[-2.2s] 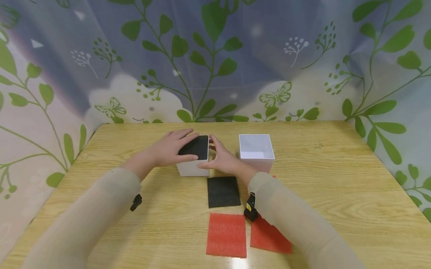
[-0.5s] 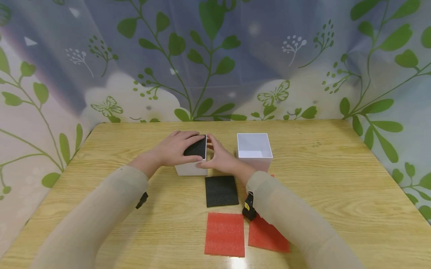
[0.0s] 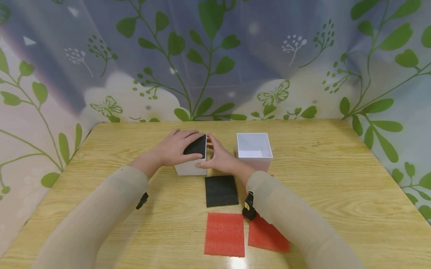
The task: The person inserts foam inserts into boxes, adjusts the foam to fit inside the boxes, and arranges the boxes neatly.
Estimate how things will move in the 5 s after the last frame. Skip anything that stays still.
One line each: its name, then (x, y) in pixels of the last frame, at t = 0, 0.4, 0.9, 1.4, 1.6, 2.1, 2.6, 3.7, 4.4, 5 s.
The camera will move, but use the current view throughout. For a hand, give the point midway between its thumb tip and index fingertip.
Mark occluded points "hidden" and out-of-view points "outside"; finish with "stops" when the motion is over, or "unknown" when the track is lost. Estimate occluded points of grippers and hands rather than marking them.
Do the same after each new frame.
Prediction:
left hand: (204, 145) (202, 143) (178, 143) (177, 146) (178, 145) (179, 143) unknown

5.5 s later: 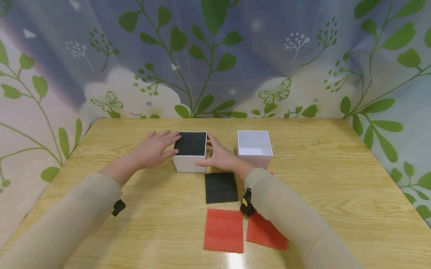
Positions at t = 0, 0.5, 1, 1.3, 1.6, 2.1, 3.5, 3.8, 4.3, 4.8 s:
left hand: (182, 143) (181, 143) (196, 151) (203, 156) (203, 157) (206, 152) (184, 136) (181, 135) (181, 137) (181, 143)

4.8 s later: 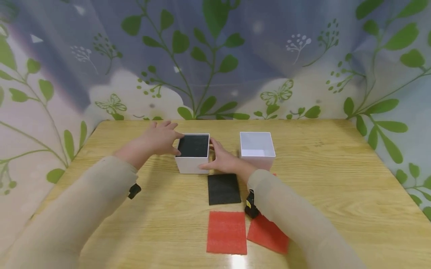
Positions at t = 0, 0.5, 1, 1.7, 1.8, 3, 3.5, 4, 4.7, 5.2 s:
left hand: (183, 145) (185, 145) (204, 154) (210, 154) (210, 154) (207, 157) (204, 157) (201, 158) (186, 159) (190, 154)

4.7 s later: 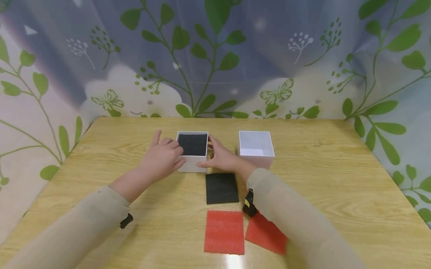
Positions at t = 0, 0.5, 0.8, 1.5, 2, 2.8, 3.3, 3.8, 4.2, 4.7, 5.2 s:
left hand: (185, 157) (189, 152) (201, 151) (210, 143) (210, 147) (203, 157) (192, 158) (184, 158) (183, 158) (184, 157) (216, 189)

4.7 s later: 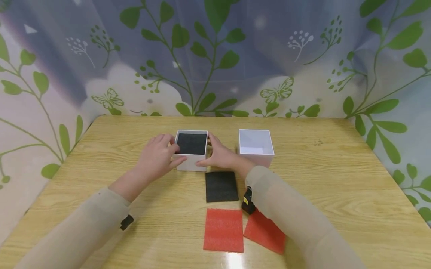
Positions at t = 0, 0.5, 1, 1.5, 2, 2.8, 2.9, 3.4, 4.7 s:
black foam square: (222, 187) (222, 187) (222, 187) (214, 189) (203, 192) (191, 194) (190, 192) (182, 173) (190, 146)
left hand: (184, 156) (215, 188) (229, 187) (220, 189) (210, 192) (198, 195) (197, 193) (190, 175) (196, 150)

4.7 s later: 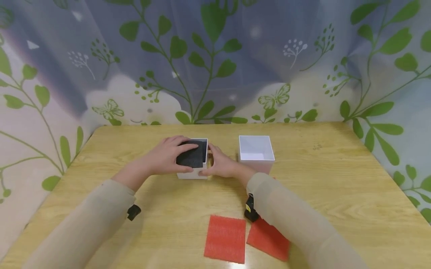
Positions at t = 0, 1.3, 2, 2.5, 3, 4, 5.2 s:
left hand: (196, 157) (199, 152) (199, 152) (182, 142) (185, 147) (205, 148) (201, 150)

